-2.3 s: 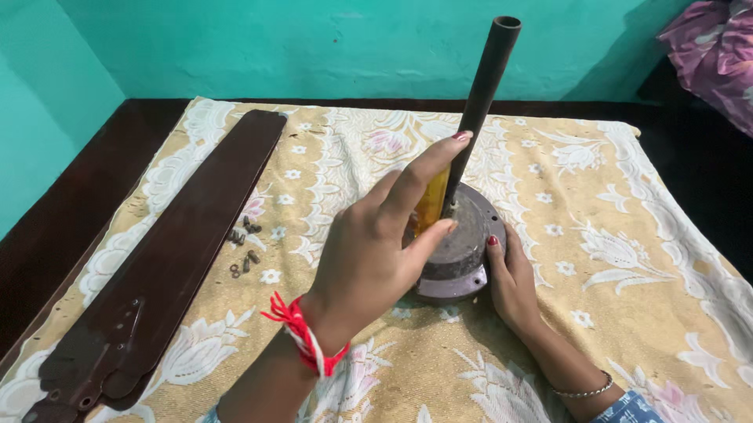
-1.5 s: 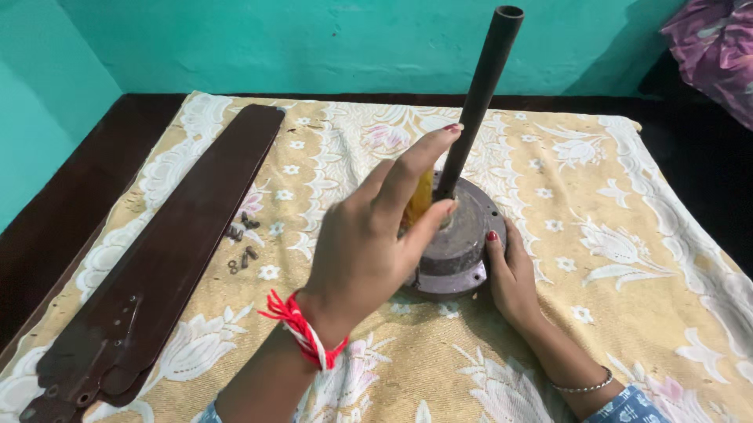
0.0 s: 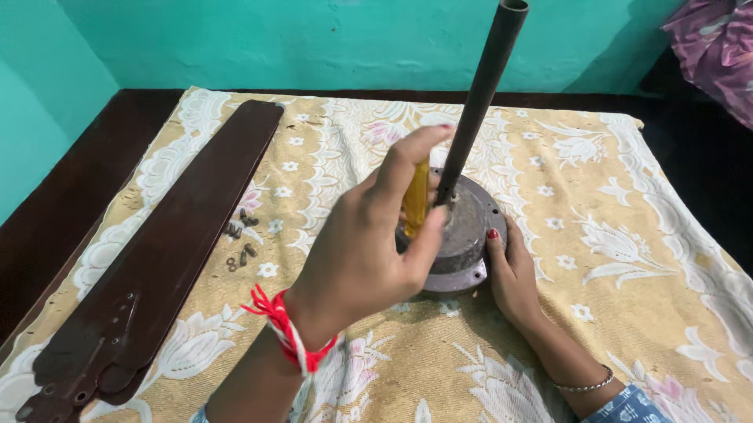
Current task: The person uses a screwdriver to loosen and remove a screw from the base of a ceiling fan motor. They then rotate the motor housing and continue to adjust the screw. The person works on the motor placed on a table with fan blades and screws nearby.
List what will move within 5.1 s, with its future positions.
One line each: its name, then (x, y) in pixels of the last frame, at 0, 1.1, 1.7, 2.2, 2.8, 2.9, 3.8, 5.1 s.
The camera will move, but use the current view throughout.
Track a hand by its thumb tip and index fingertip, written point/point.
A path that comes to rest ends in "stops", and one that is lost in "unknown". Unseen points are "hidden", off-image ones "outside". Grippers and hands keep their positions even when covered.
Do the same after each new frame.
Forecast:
yellow-handled screwdriver: (414, 209) (422, 206) (424, 210) (419, 208) (426, 210) (425, 206) (414, 200) (412, 194)
left hand: (447, 205)/(445, 128) (451, 212)/(452, 130) (462, 215)/(460, 133) (449, 209)/(451, 128) (451, 213)/(452, 135) (449, 211)/(455, 128) (447, 202)/(446, 125) (438, 194)/(439, 113)

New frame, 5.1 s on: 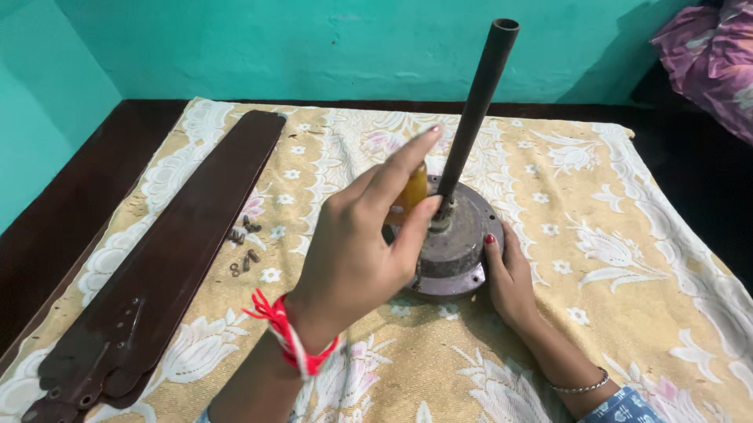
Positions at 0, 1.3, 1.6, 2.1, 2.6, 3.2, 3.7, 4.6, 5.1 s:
yellow-handled screwdriver: (412, 202) (427, 216) (423, 218) (420, 212) (424, 210) (421, 212) (419, 204) (422, 203) (430, 207)
left hand: (437, 202)/(438, 126) (454, 220)/(463, 149) (438, 227)/(457, 160) (448, 218)/(448, 143) (448, 214)/(457, 137) (450, 210)/(441, 140) (445, 204)/(449, 135) (441, 202)/(445, 147) (448, 209)/(458, 143)

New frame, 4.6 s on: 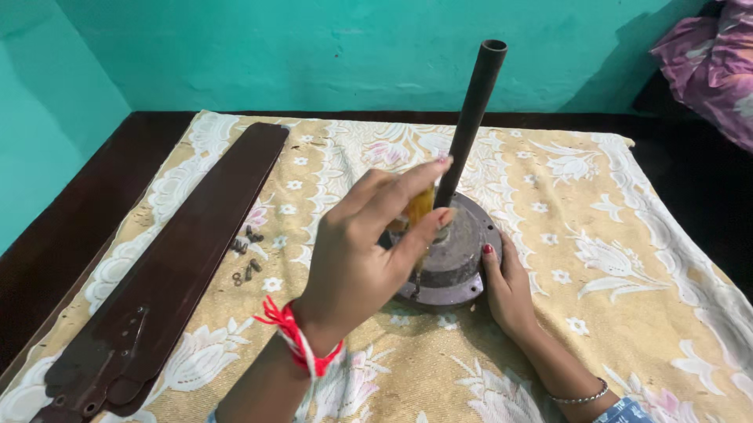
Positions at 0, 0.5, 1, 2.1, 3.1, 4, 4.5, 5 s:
yellow-handled screwdriver: (419, 214) (427, 218) (426, 227) (407, 218) (410, 225) (411, 220) (422, 240) (394, 290)
left hand: (437, 213)/(441, 161) (445, 220)/(453, 157) (450, 223)/(451, 165) (434, 213)/(433, 149) (437, 223)/(437, 159) (437, 232)/(420, 153) (411, 257)/(426, 252) (410, 297)/(418, 287)
right hand: (487, 250)/(494, 230) (489, 251)/(493, 230) (490, 250)/(495, 230) (489, 249)/(495, 230) (488, 251)/(493, 230) (420, 316)/(425, 283) (422, 315)/(426, 291) (424, 315)/(430, 293)

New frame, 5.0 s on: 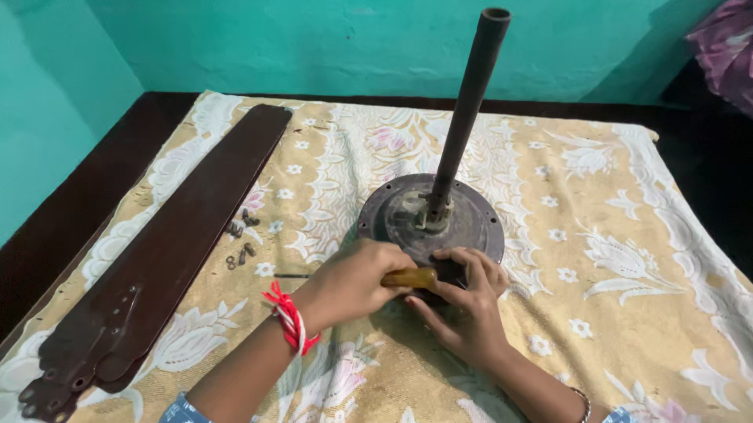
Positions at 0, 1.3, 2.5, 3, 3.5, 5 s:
yellow-handled screwdriver: (386, 278) (373, 279) (277, 228) (242, 206) (222, 213) (212, 213)
long dark metal screw: hidden (406, 290) (342, 223) (285, 213) (265, 215) (251, 244)
left hand: (401, 287)/(411, 276) (395, 287)/(414, 264) (324, 223)/(337, 214) (282, 193)/(275, 215) (256, 214)/(265, 208) (227, 221)/(218, 213)
right hand: (417, 306)/(424, 283) (414, 303)/(420, 281) (359, 234)/(352, 228) (295, 213)/(292, 213) (274, 218)/(269, 212) (240, 285)/(233, 271)

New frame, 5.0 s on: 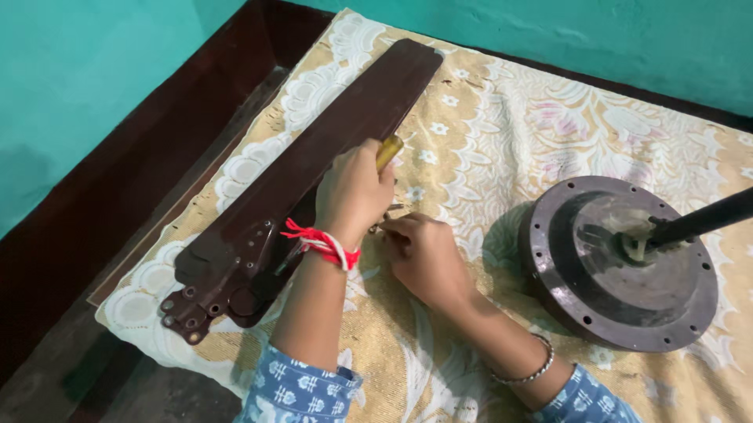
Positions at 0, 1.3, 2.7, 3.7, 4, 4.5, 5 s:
yellow-handled screwdriver: (382, 159) (439, 248) stops
ceiling fan motor with downrod: (621, 258) (615, 247) (587, 228) (581, 250) (591, 253) (591, 256) (595, 257)
left hand: (390, 171)/(379, 158) (743, 201)/(743, 172) (705, 119)/(713, 124) (515, 168)/(512, 165) (527, 187)/(525, 166) (528, 191)/(535, 158) (564, 299)/(536, 171)
right hand: (391, 244)/(385, 226) outside/(693, 232) (698, 274)/(690, 240) outside/(701, 241) outside/(730, 250) (742, 316)/(711, 248) (702, 289)/(726, 241)

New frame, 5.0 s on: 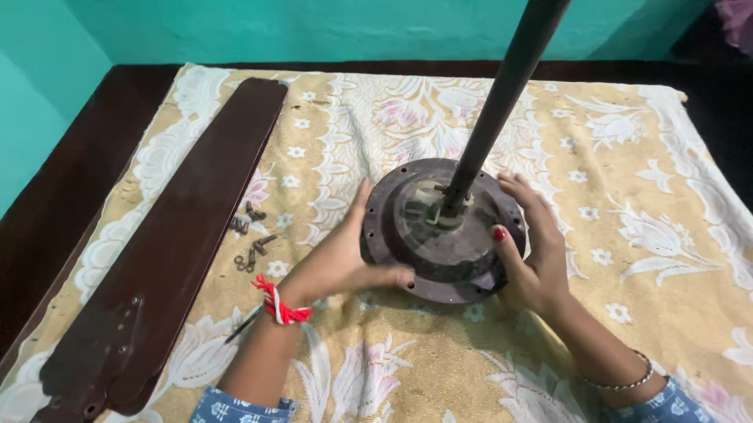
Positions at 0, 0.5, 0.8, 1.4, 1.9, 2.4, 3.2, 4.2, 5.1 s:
left hand: (410, 276)/(360, 172) (413, 301)/(353, 170) (405, 302)/(351, 169) (404, 301)/(369, 168) (423, 239)/(417, 191) (426, 223)/(422, 209) (448, 206)/(433, 188) (446, 205)/(435, 189) (455, 204)/(437, 187)
right hand: (497, 229)/(504, 184) (460, 108)/(466, 165) (456, 115)/(470, 157) (457, 141)/(473, 165) (489, 271)/(509, 192) (484, 293)/(511, 189) (477, 303)/(509, 189) (467, 202)/(456, 180) (462, 201)/(456, 178)

